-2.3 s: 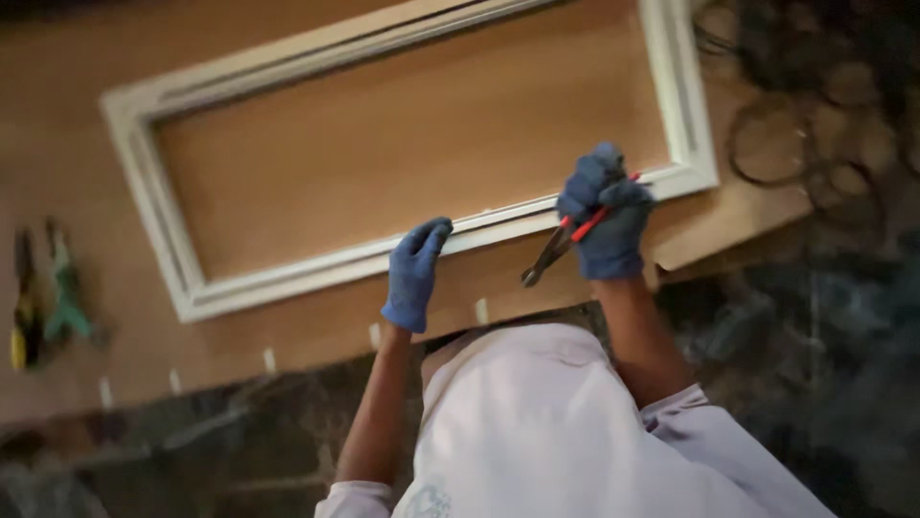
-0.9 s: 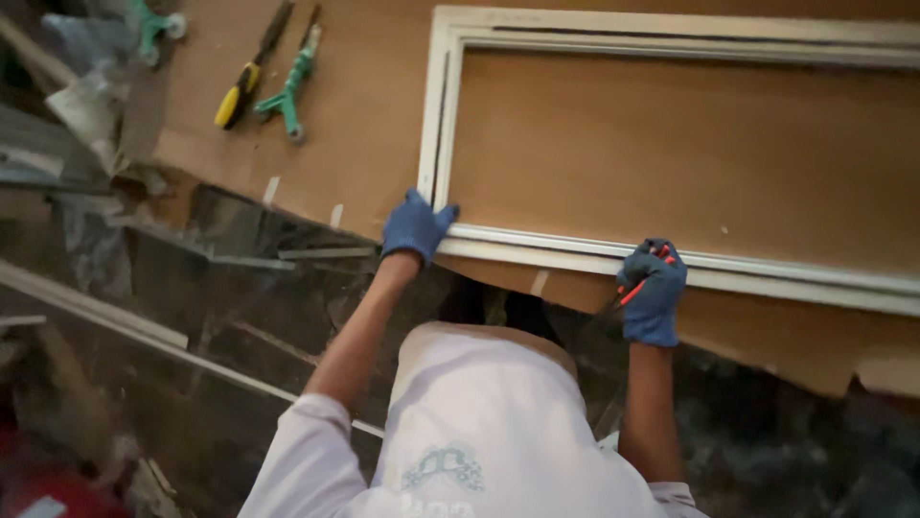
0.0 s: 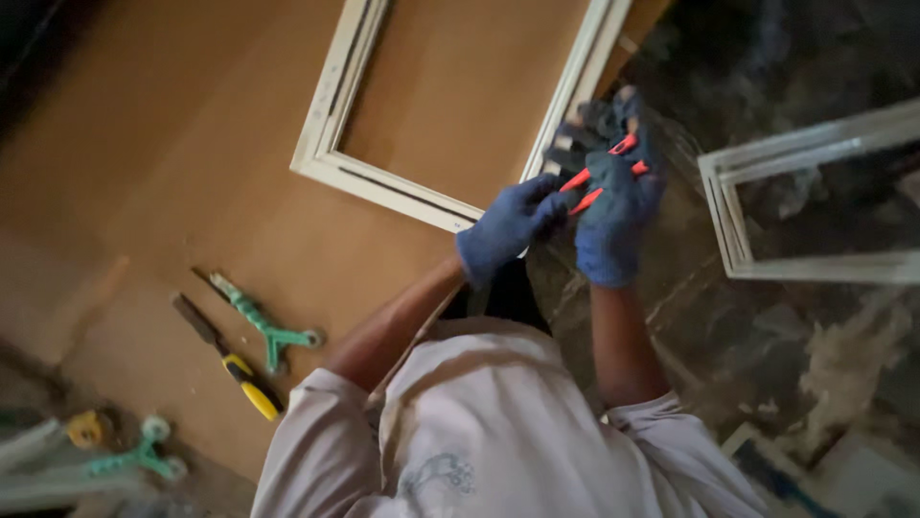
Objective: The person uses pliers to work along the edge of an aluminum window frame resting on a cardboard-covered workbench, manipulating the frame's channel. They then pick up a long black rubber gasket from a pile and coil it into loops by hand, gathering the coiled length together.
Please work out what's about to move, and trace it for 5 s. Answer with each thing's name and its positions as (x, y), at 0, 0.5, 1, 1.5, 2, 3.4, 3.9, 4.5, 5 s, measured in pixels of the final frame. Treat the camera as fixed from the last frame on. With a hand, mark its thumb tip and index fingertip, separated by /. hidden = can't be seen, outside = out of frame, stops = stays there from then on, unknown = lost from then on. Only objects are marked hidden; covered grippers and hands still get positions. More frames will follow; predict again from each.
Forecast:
white rectangular window frame: (482, 58) (453, 92) (453, 92) (453, 92) (453, 92) (453, 92) (479, 56) outside outside
red-handled pliers: (589, 184) (579, 204) (563, 234) (557, 237) (555, 241) (646, 204) (586, 324) (571, 257) (616, 194)
left hand: (567, 202)/(573, 194) (577, 191)/(579, 201) (570, 240)/(577, 240) (576, 250)/(573, 256) (569, 251)/(575, 257) (550, 199)/(571, 177) (552, 236)/(537, 176) (405, 251)/(385, 216) (428, 231)/(390, 225)
right hand: (591, 157)/(609, 117) (578, 209)/(639, 172) (570, 248)/(620, 219) (555, 256)/(622, 225) (547, 245)/(622, 220) (637, 210)/(645, 188) (578, 313)/(583, 307) (558, 256)/(564, 245) (573, 146)/(569, 142)

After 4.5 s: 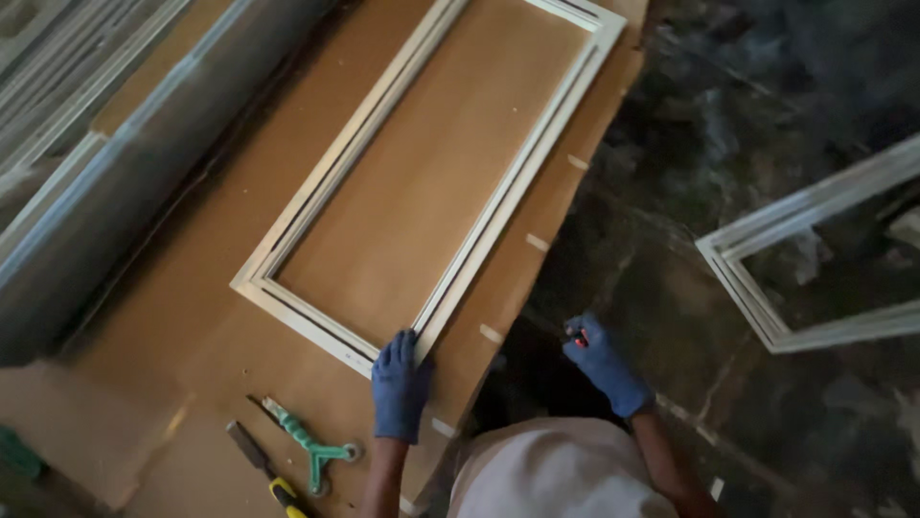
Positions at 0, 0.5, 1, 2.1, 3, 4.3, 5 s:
white rectangular window frame: (431, 165) (444, 161) (426, 175) (370, 214) (370, 214) (370, 214) (387, 241)
red-handled pliers: (579, 341) (596, 285) (579, 206) (465, 230) outside outside outside
left hand: (429, 360)/(409, 330) (447, 336)/(414, 336) (419, 371)/(385, 360) (485, 239)/(451, 237) outside (388, 325)/(372, 336) (355, 348)/(360, 351)
right hand: (570, 344)/(573, 333) (558, 248)/(555, 245) (549, 159)/(545, 163) (443, 193)/(422, 217) unknown

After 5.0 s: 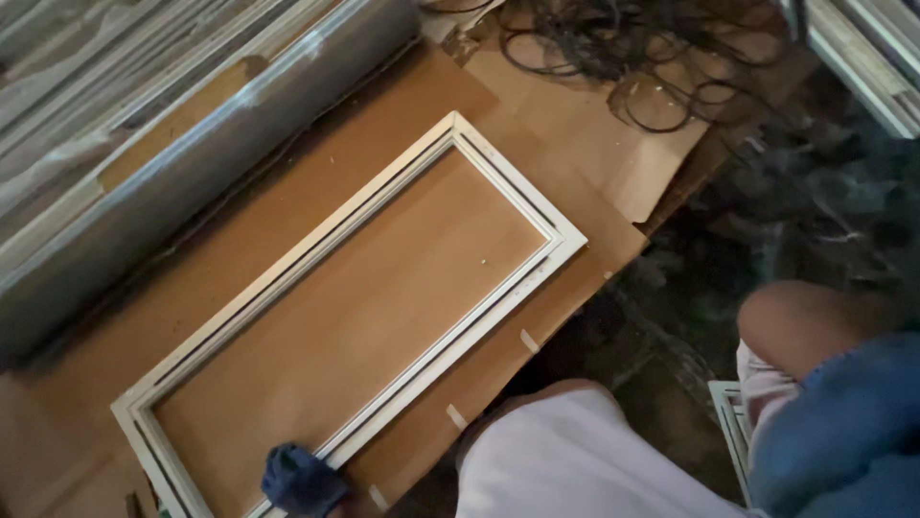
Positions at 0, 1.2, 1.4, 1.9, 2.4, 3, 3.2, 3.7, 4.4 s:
white rectangular window frame: (345, 338) (363, 292) stops
left hand: (279, 439)/(283, 442) (464, 395)/(434, 382) (468, 419)/(440, 401) outside outside outside outside (167, 510)/outside outside
right hand: (705, 323)/(691, 320) (475, 352)/(475, 340) (462, 390)/(446, 369) (459, 398)/(443, 371) (428, 409)/(422, 387) (428, 402)/(425, 382) (427, 405)/(423, 383) (430, 400)/(424, 380) (419, 411)/(414, 390)

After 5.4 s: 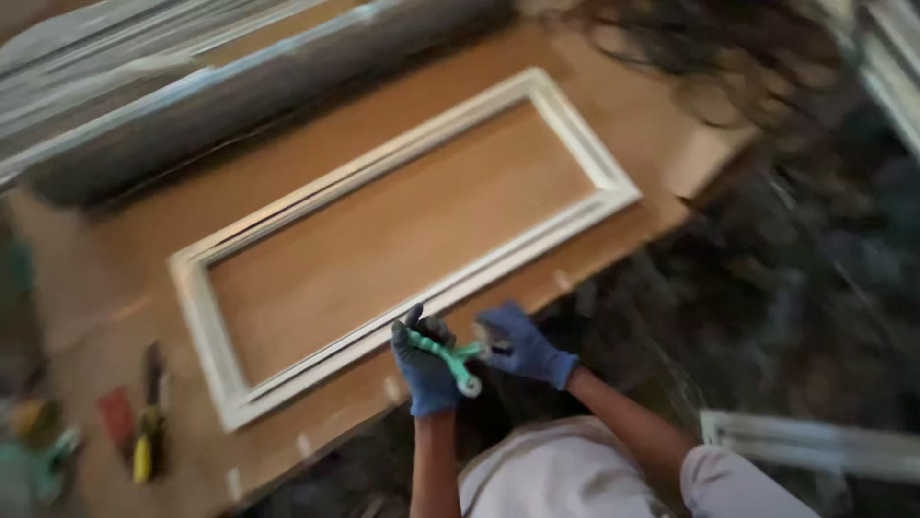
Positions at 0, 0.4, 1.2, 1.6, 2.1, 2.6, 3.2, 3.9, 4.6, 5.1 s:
green Y-shaped spline roller: (450, 355) (627, 344) (766, 263) (781, 175) (857, 51) (913, 31) outside stops
long black rubber gasket: (712, 50) (712, 50) (712, 50) (712, 50) (712, 50) (712, 50) (741, 115) (711, 114) (672, 109) (691, 124)
left hand: (398, 326)/(421, 308) (580, 355)/(596, 354) (660, 374)/(663, 377) (670, 314)/(673, 315) (738, 256)/(739, 252) (778, 173)/(780, 154) (789, 98)/(781, 81) (540, 179)/(532, 178) (712, 120)/(712, 117) (677, 156)/(680, 159)
right hand: (487, 358)/(482, 320) (622, 366)/(619, 341) (772, 274)/(750, 282) (803, 178)/(791, 188) (858, 59)/(822, 75) (888, 57)/(905, 57) (814, 92)/(805, 64) outside (790, 78)/(771, 39) (790, 28)/(774, 20)

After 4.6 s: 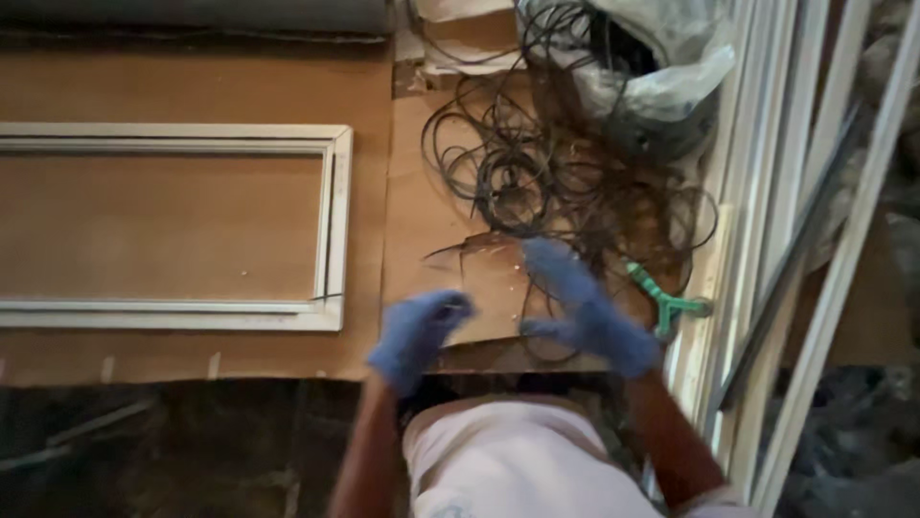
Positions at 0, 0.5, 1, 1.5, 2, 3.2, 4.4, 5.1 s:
long black rubber gasket: (482, 252) (482, 281) (420, 232) (492, 283) (424, 260) (421, 268) (459, 277) (467, 276)
left hand: (444, 307)/(453, 301) (395, 319)/(408, 321) (295, 259)/(311, 241) (466, 260)/(486, 261) (368, 250)/(373, 273) (367, 242)/(372, 267) (436, 254)/(451, 262) (452, 265)/(463, 281)
right hand: (540, 317)/(539, 264) (577, 263)/(560, 243) (600, 239)/(594, 223) (490, 260)/(489, 242) (566, 285)/(559, 266) (485, 284)/(477, 274) (476, 303)/(479, 280) (467, 306)/(459, 287)

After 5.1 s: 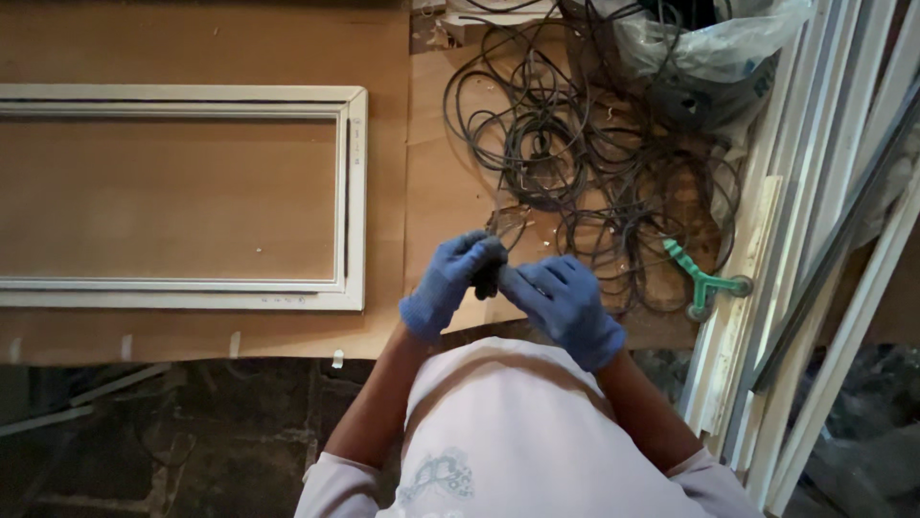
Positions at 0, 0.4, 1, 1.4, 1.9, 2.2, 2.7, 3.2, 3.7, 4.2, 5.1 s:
long black rubber gasket: (500, 252) (497, 277) (489, 269) (491, 262) (497, 263) (495, 275) (487, 269) (391, 208) (482, 239) (500, 273) (349, 243)
left hand: (489, 243)/(500, 259) (478, 243)/(487, 266) (469, 245)/(479, 269) (477, 240)/(486, 261) (488, 247)/(497, 268) (474, 253)/(484, 277) (442, 250)/(441, 275) (338, 195)/(350, 226) (470, 230)/(485, 246) (491, 248)/(499, 279) (251, 249)/(257, 277)
right hand: (509, 289)/(503, 271) (515, 270)/(515, 234) (521, 256)/(520, 221) (508, 273)/(505, 254) (506, 265)/(506, 249) (512, 264)/(512, 239) (545, 255)/(540, 248) (602, 235)/(604, 221) (497, 256)/(500, 237) (522, 240)/(523, 219) (751, 219)/(746, 214)

